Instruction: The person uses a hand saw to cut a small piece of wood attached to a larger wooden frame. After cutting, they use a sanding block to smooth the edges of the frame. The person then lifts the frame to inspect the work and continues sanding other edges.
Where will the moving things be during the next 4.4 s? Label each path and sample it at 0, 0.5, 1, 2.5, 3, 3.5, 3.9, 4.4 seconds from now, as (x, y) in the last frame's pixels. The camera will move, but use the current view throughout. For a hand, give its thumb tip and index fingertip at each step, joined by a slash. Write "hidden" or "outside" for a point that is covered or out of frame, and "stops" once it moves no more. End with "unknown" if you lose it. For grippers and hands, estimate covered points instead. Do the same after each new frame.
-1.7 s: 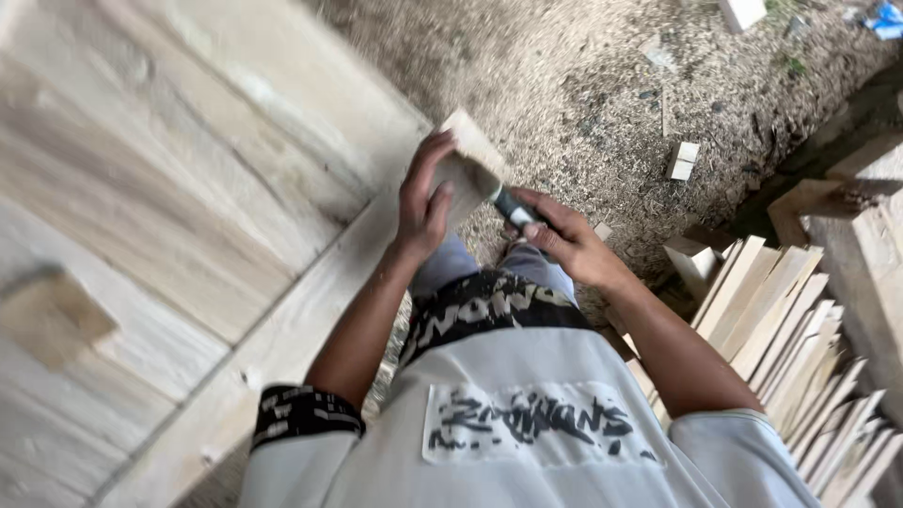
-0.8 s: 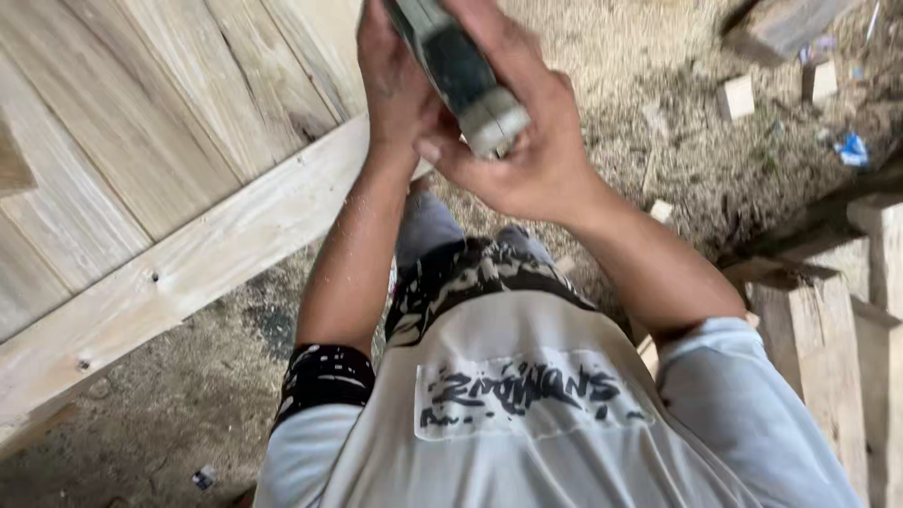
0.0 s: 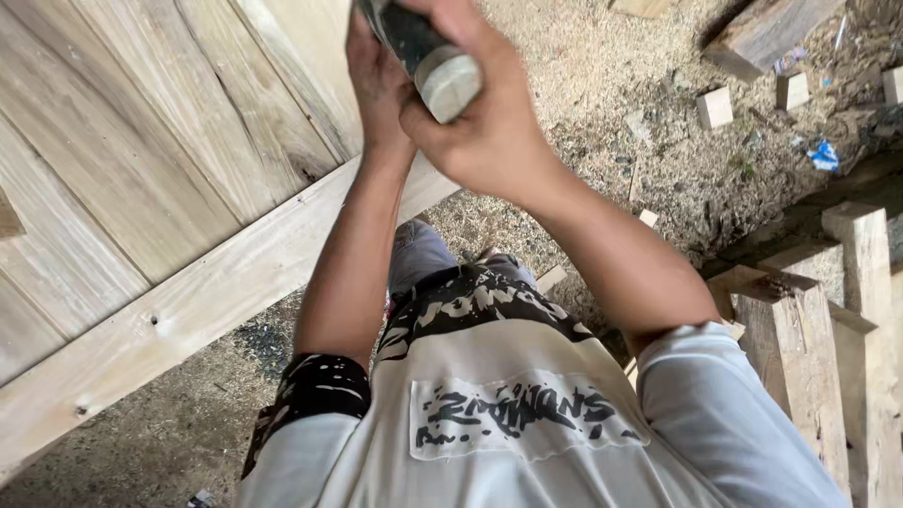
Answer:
hand saw: (416, 49) (446, 24) (418, 41) hidden (464, 45) (792, 245) (755, 384) (635, 404)
small wood offcut: hidden hidden hidden hidden hidden (435, 145) (518, 299) hidden
left hand: (416, 37)/(414, 27) (404, 24)/outside (404, 46)/(406, 26) (399, 8)/outside (440, 31)/(433, 14) (469, 160)/(467, 120) (533, 313)/(523, 302) (379, 352)/(376, 348)
right hand: (421, 107)/(408, 38) (433, 87)/(412, 22) (430, 99)/(404, 40) (431, 58)/(424, 3) (438, 98)/(451, 55) (760, 341)/(817, 253) (781, 476)/(782, 389) (683, 434)/(653, 362)

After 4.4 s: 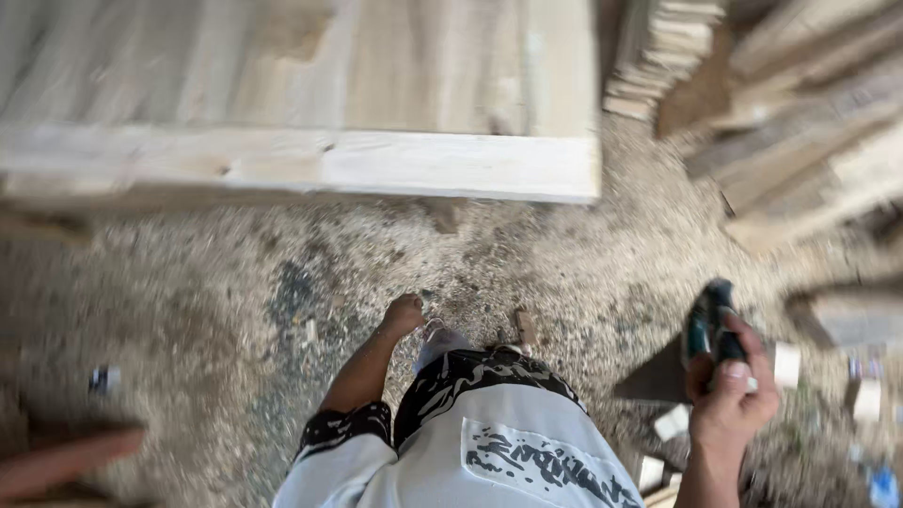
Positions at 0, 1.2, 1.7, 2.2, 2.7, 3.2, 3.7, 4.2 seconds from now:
hand saw: (694, 346) (528, 315) (493, 321) (492, 300) (476, 301) (473, 301) (532, 314) (488, 280)
left hand: (427, 303)/(424, 302) (461, 216)/(476, 176) (498, 180)/(513, 151) (498, 182)/(519, 156) (499, 181)/(516, 153) (499, 184)/(517, 153) (476, 212)/(493, 176) (323, 337)/(319, 329)
right hand: (739, 361)/(723, 326) (523, 333)/(567, 318) (495, 332)/(530, 322) (491, 313)/(526, 298) (479, 312)/(513, 298) (477, 312)/(512, 299) (523, 319)/(565, 311) (484, 299)/(490, 256)

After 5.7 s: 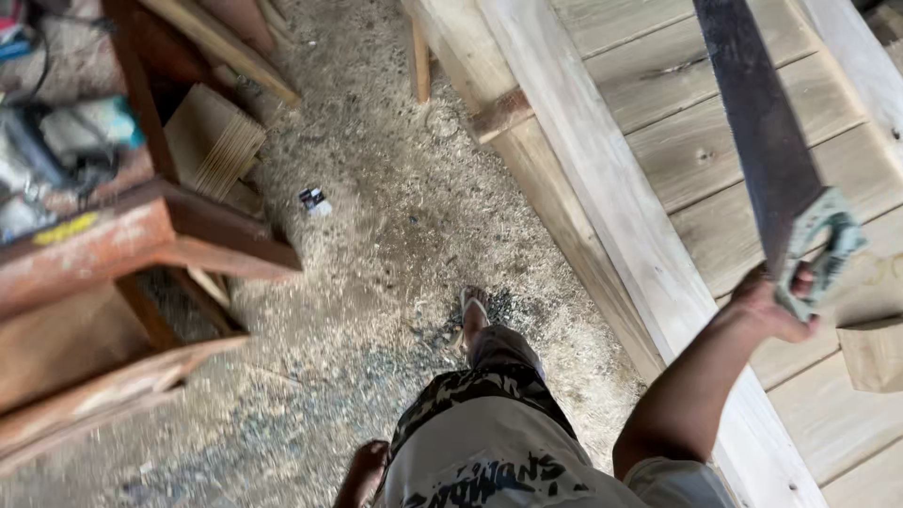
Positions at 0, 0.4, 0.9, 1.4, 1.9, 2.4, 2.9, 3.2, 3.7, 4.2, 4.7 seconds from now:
hand saw: (773, 148) (661, 127) (627, 101) (628, 58) outside stops
left hand: (388, 437)/(391, 435) (312, 311)/(315, 320) (284, 99)/(291, 108) (234, 16)/(238, 30) outside outside outside outside outside outside outside
right hand: (825, 316)/(811, 286) (698, 247)/(692, 213) (613, 206)/(618, 168) (578, 119)/(589, 104) (530, 41)/(526, 43) outside outside outside outside outside outside

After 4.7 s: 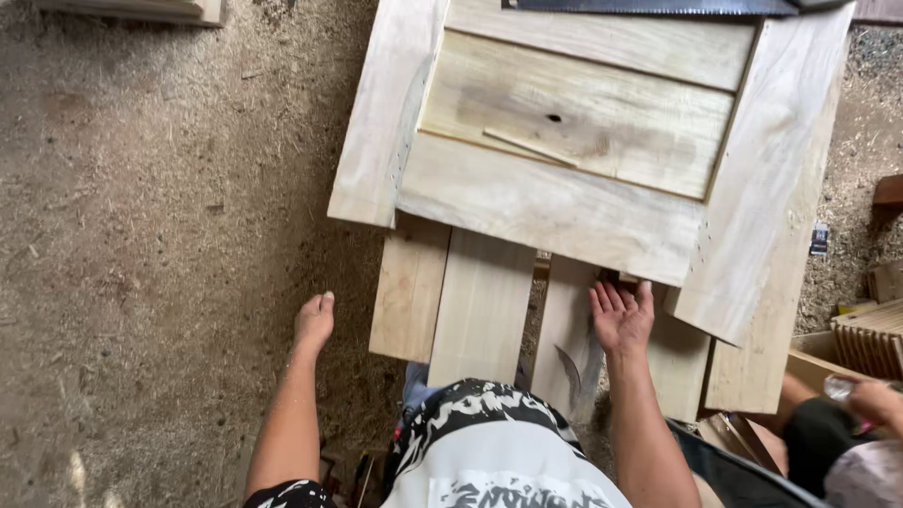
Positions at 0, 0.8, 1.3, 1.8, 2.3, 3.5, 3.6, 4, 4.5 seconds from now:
wooden panel door frame: (578, 134) (587, 150) (582, 154) (575, 165) (572, 158) (575, 125) (581, 111) (580, 123) (579, 193)
left hand: (329, 291)/(325, 295) (418, 119)/(380, 66) (419, 129)/(393, 67) (413, 130)/(391, 63) (341, 146)/(331, 149) (354, 223)/(359, 244) (355, 229)/(362, 246) (353, 260)/(359, 273) (354, 326)/(357, 333)
right hand: (647, 283)/(621, 286) (642, 251)/(630, 246) (639, 254)/(628, 248) (638, 253)/(627, 247) (647, 251)/(632, 250) (666, 300)/(633, 281) (670, 304)/(638, 284) (672, 334)/(642, 314) (667, 402)/(642, 379)

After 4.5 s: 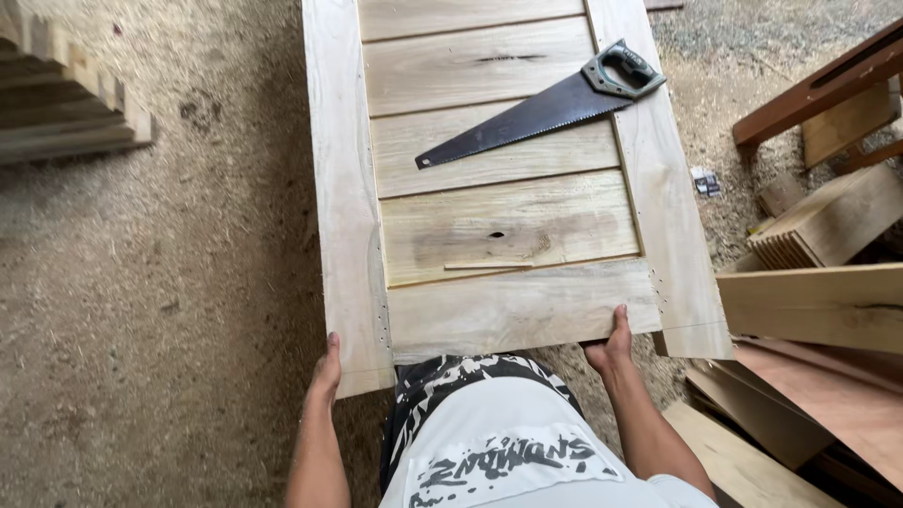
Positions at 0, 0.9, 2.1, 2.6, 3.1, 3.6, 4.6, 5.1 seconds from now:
hand saw: (550, 109) hidden (495, 102) (560, 117) (721, 323) outside outside outside
wooden panel door frame: (501, 176) (484, 204) (630, 335) stops
left hand: (334, 332)/(338, 348) (317, 309)/(332, 328) (457, 228)/(432, 205) (483, 292)/(457, 275) (590, 490)/(574, 472) outside outside/(638, 504) outside/(613, 501)
right hand: (624, 304)/(600, 298) (598, 255)/(578, 271) (589, 68)/(604, 53) (609, 98)/(607, 89) (776, 325)/(784, 289) outside outside outside

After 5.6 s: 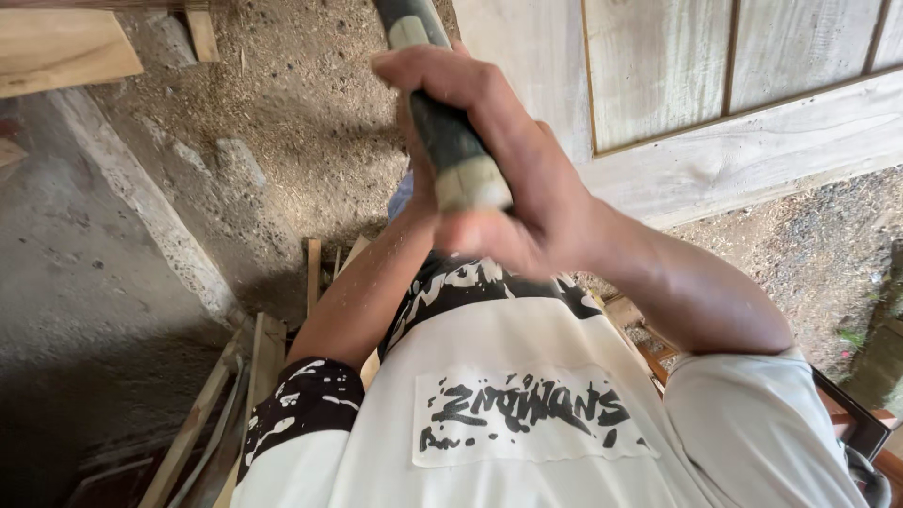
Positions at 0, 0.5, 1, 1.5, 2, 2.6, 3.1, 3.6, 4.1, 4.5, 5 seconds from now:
hand saw: (444, 120) (475, 89) (495, 131) (555, 118) (548, 134) (554, 196) (550, 115) (554, 126) (575, 195) (616, 284) (642, 340)
left hand: (474, 98)/(494, 70) (472, 81)/(490, 64) (479, 83)/(501, 72) (493, 76)/(513, 68) (495, 92)/(517, 69) (525, 159)/(503, 114) (516, 92)/(504, 43) (509, 90)/(500, 43) (538, 142)/(513, 96) (539, 159)/(518, 108) (549, 178)/(537, 135)
right hand: (453, 260)/(407, 66) (471, 220)/(416, 14) (504, 266)/(469, 85) (575, 243)/(514, 77) (596, 301)/(537, 127) (593, 374)/(531, 189) (547, 240)/(508, 61) (565, 239)/(528, 74) (585, 339)/(553, 203) (634, 431)/(594, 255) (653, 459)/(621, 271)

